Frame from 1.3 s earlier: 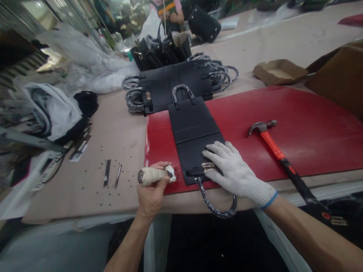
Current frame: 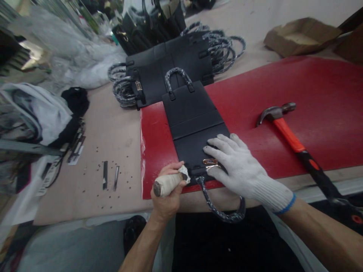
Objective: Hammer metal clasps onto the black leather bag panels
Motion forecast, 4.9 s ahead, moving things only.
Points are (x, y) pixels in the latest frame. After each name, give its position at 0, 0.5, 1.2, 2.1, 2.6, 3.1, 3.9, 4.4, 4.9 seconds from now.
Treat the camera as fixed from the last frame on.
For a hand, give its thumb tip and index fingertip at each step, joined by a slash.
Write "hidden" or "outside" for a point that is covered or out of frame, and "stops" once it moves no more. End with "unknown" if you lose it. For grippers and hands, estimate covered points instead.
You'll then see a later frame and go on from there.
orange and black claw hammer: (301, 151) (301, 151) (301, 151) (301, 151) (301, 151) (301, 151) (299, 150) outside (272, 178)
punch tool with tape-wrapped handle: (170, 183) (170, 183) (172, 187) (169, 184) (173, 178) (177, 174) (183, 168) (184, 165) (187, 163)
left hand: (185, 179)/(180, 173) (185, 179)/(179, 173) (186, 182)/(181, 176) (182, 179)/(178, 173) (185, 176)/(182, 170) (188, 175)/(185, 169) (191, 175)/(192, 165) (191, 175)/(193, 170) (195, 173)/(193, 170)
right hand: (210, 165)/(205, 149) (210, 171)/(205, 149) (212, 169)/(205, 149) (209, 168)/(205, 150) (209, 168)/(205, 150) (211, 168)/(205, 150) (332, 182)/(318, 158) outside/(317, 171) (290, 221)/(264, 199)

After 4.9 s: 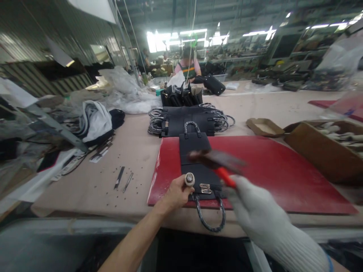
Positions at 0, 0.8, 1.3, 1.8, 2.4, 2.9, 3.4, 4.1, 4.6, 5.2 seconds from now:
orange and black claw hammer: (231, 184) (260, 187) (261, 197) stops
punch tool with tape-wrapped handle: (189, 180) (188, 182) (188, 200) (197, 181) (199, 183) (201, 188) (203, 192) (204, 196) (204, 198) (203, 195)
left hand: (193, 188)/(193, 186) (191, 189)/(192, 186) (191, 196)/(191, 190) (208, 184)/(204, 181) (208, 188)/(205, 185) (212, 193)/(209, 187) (213, 196)/(211, 189) stops
right hand: (229, 185)/(226, 185) (259, 186)/(258, 183) (225, 197)/(220, 183) (222, 198)/(221, 185) (220, 201)/(218, 187) (219, 202)/(219, 187) (219, 202)/(218, 187) (220, 202)/(220, 186) (221, 202)/(217, 194) (223, 201)/(217, 194)

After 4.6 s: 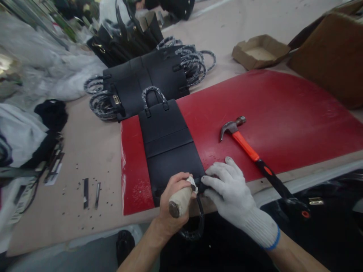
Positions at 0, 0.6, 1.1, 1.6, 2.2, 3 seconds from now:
orange and black claw hammer: (259, 162) (259, 162) (259, 162) (257, 160) (335, 255) (283, 233)
punch tool with tape-wrapped handle: (182, 199) (182, 193) (183, 186) (188, 179) (193, 177) hidden
left hand: (193, 193)/(192, 185) (193, 188)/(191, 181) (194, 186)/(194, 180) (197, 185)/(196, 182) (197, 184)/(196, 183) unknown
right hand: (209, 187)/(202, 180) (211, 186)/(201, 181) (208, 187)/(201, 183) (274, 182)/(268, 161) outside/(315, 268) (286, 245)/(292, 249)

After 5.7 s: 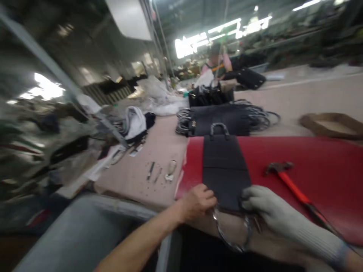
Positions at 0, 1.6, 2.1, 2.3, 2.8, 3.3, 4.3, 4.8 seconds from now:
flat metal chisel: (150, 171) (150, 171) (150, 171) (155, 168) (187, 167) (223, 183) (231, 187) (232, 188)
left hand: (207, 205)/(209, 207) (179, 179)/(184, 178) (154, 172)/(151, 175) (155, 172)/(152, 173) (183, 170)/(179, 168) (222, 192)/(220, 189) (226, 198)/(225, 193) (228, 196)/(230, 194)
right hand: (252, 208)/(246, 215) (244, 207)/(243, 189) (244, 208)/(243, 190) (245, 211)/(243, 191) stops

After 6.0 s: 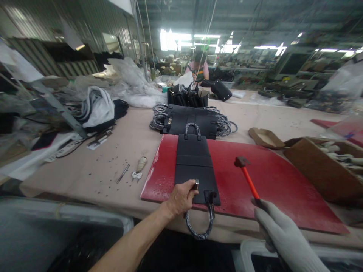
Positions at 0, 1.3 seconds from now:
orange and black claw hammer: (256, 198) (244, 188)
right hand: (255, 205)/(251, 200) (238, 190)/(244, 201)

